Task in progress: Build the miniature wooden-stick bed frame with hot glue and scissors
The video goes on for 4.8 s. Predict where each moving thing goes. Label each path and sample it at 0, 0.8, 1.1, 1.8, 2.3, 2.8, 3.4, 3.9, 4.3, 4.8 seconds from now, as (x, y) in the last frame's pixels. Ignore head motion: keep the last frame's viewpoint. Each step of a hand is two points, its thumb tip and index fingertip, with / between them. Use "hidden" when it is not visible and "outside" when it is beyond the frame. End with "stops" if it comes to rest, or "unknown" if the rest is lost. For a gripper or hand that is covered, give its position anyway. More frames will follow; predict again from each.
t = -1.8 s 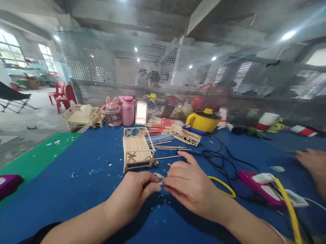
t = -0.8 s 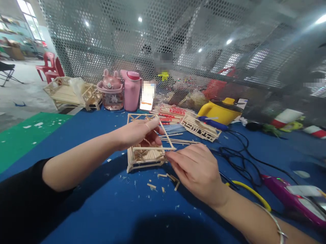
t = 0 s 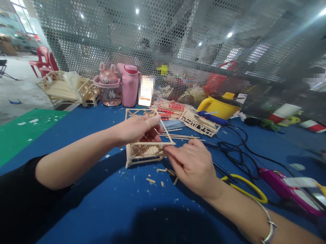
miniature wooden-stick bed frame: (145, 141) (148, 141) (148, 141) (148, 141) (148, 141) (151, 143) (149, 143) (146, 140) (148, 141) (149, 140)
left hand: (164, 115)/(162, 134) (156, 99)/(157, 114) (127, 103)/(134, 114) (110, 116)/(120, 124) (106, 117)/(118, 119) (145, 145)/(144, 125) (140, 138)/(142, 125) (110, 117)/(121, 118) (133, 128)/(135, 121) (142, 135)/(147, 131)
right hand: (169, 151)/(164, 150) (208, 155)/(197, 153) (239, 209)/(238, 183) (218, 138)/(212, 122) (182, 157)/(174, 143) (164, 151)/(160, 148) (165, 152)/(160, 148) (158, 156)/(158, 147) (163, 161)/(159, 146) (159, 158)/(157, 152)

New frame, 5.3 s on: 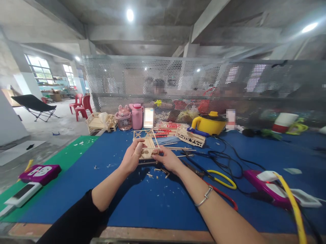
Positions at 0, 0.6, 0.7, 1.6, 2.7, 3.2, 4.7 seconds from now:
blue hot glue gun: (197, 132) (197, 132) (197, 132) (197, 132) (197, 132) (197, 132) (179, 152)
left hand: (141, 142)/(145, 142) (140, 142)/(144, 141) (139, 141)/(143, 140) (126, 134)/(131, 137) (144, 143)/(144, 139) (141, 142)/(143, 139) (144, 165)/(144, 151)
right hand: (150, 155)/(150, 154) (156, 159)/(153, 151) (163, 152)/(158, 148) (176, 136)/(178, 150) (160, 155)/(156, 148) (187, 138)/(187, 142) (182, 161)/(177, 150)

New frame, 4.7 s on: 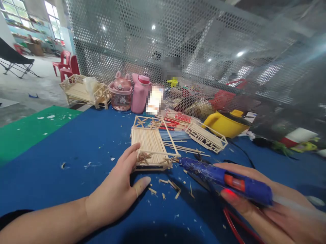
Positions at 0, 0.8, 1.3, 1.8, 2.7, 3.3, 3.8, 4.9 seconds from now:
miniature wooden-stick bed frame: (151, 144) (150, 145) (150, 145) (151, 145) (152, 147) (152, 147) (152, 147) (156, 151)
blue hot glue gun: (227, 180) (216, 170) (221, 176) (271, 161) (225, 137) (229, 139) stops
short wooden stick piece: hidden hidden hidden hidden hidden hidden (161, 195) (169, 164)
left hand: (147, 177)/(149, 154) (146, 175)/(148, 153) (146, 175)/(148, 153) (147, 175)/(148, 153) (141, 177)/(147, 153) (135, 171)/(134, 151) (158, 197)/(158, 203) (168, 161)/(178, 133)
right hand: (223, 195)/(214, 169) (215, 178)/(205, 170) (219, 188)/(210, 171) (254, 163)/(257, 148) (235, 143)/(231, 136) (155, 190)/(152, 192) (169, 200)/(165, 197) (172, 163)/(172, 168)

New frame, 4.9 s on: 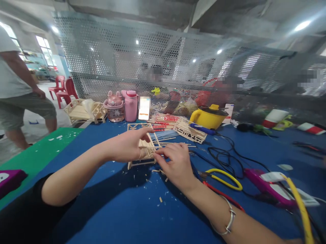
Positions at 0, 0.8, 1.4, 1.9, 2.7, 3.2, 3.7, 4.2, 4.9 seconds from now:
right hand: (155, 152)/(156, 156) (155, 152)/(155, 156) (167, 156)/(163, 147) (157, 158)/(155, 151) (165, 157)/(165, 143) (163, 157)/(161, 140) (155, 151)/(153, 145) (153, 149)/(151, 149) (160, 156)/(158, 135)

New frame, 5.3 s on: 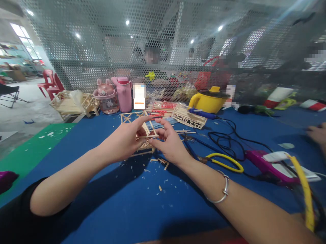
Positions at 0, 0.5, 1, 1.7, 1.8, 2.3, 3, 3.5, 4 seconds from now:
left hand: (145, 138)/(153, 119) (146, 139)/(153, 119) (146, 135)/(149, 118) (145, 136)/(150, 118) (145, 135)/(149, 118) (137, 122)/(133, 112) (154, 156)/(145, 141) (156, 153)/(146, 136) (155, 153)/(147, 136)
right hand: (149, 140)/(154, 122) (146, 142)/(152, 124) (147, 143)/(153, 124) (161, 141)/(160, 124) (164, 138)/(165, 123) (164, 120)/(171, 118) (155, 139)/(144, 138) (158, 138)/(147, 138) (153, 141)/(148, 138)

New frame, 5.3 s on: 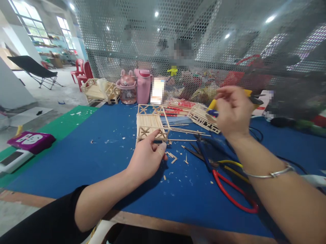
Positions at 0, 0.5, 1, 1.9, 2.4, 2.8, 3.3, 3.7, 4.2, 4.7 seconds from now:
blue hot glue gun: (214, 113) (228, 102) (238, 95) (188, 138) (188, 139) (190, 139) (203, 133) (212, 130) (239, 111) (220, 107)
left hand: (166, 143)/(159, 129) (166, 144)/(159, 129) (165, 144)/(159, 129) (166, 143)/(160, 130) (166, 144)/(160, 130) (166, 143)/(160, 130) (166, 143)/(160, 129) (166, 143)/(159, 128) (163, 149)/(158, 136) (154, 122)/(154, 113)

